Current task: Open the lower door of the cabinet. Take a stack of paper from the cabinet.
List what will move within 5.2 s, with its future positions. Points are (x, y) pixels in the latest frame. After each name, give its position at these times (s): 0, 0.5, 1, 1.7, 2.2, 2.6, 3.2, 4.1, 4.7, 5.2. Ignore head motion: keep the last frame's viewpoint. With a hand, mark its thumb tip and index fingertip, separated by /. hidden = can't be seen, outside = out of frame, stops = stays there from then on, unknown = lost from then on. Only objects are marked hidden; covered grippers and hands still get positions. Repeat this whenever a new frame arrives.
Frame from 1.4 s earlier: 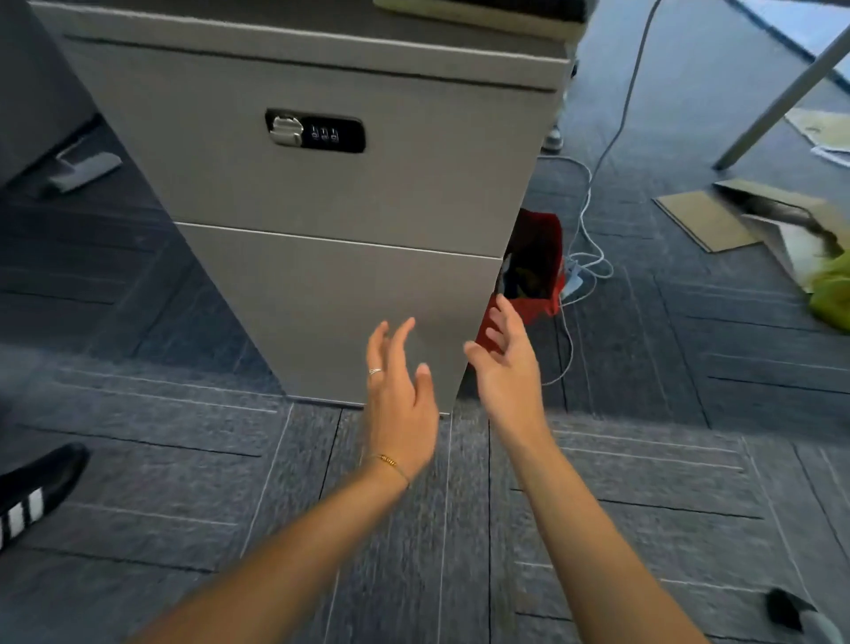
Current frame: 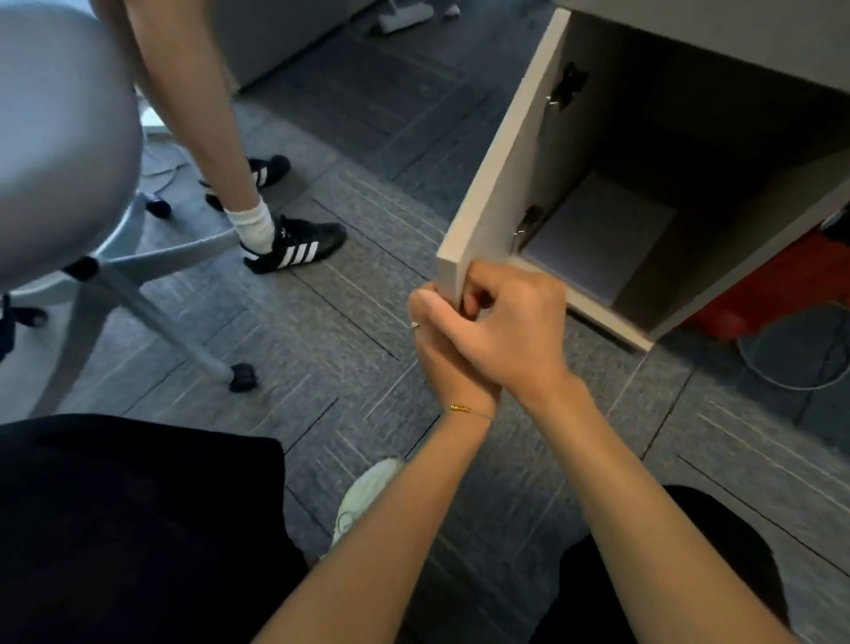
grey lower cabinet door: (505, 186) (489, 185) (483, 173) (473, 183) stops
stack of white paper: (600, 236) (600, 236) (600, 236) (600, 236) (600, 236) (638, 239) (642, 245) (612, 303) (670, 281) hidden
right hand: (439, 282)/(493, 314) (354, 233)/(401, 264) (433, 203)/(447, 247) (617, 303)/(621, 290) (615, 303)/(632, 297) (624, 314)/(646, 307) (628, 322)/(649, 313) (621, 362)/(624, 341) (661, 393)/(668, 353) outside

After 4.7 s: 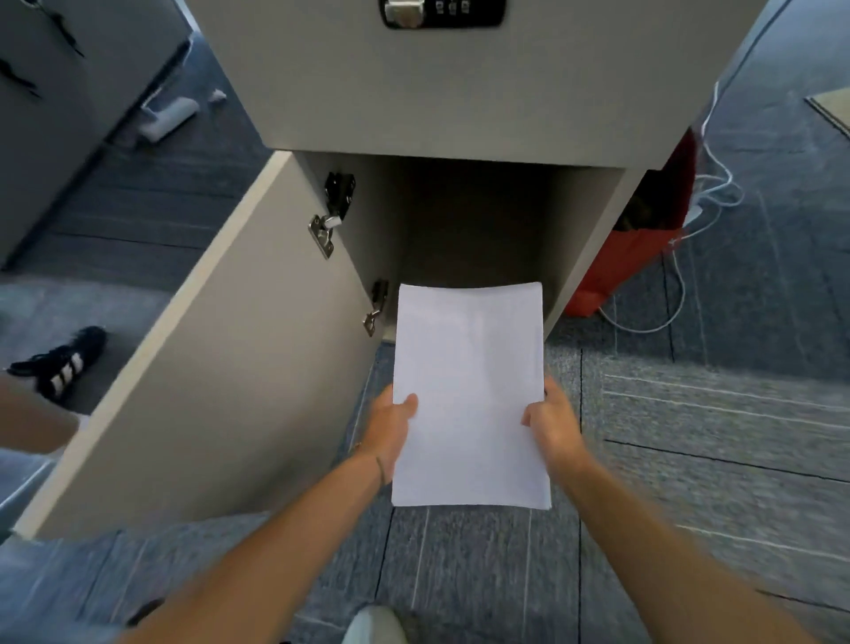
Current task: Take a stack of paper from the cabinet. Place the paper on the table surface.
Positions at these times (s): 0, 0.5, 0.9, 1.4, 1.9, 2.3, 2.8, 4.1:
stack of white paper: (469, 392) (507, 483) hidden hidden hidden hidden hidden outside
left hand: (414, 399)/(420, 386) (368, 507)/(361, 455) unknown
right hand: (533, 424)/(521, 380) (635, 535)/(607, 441) unknown

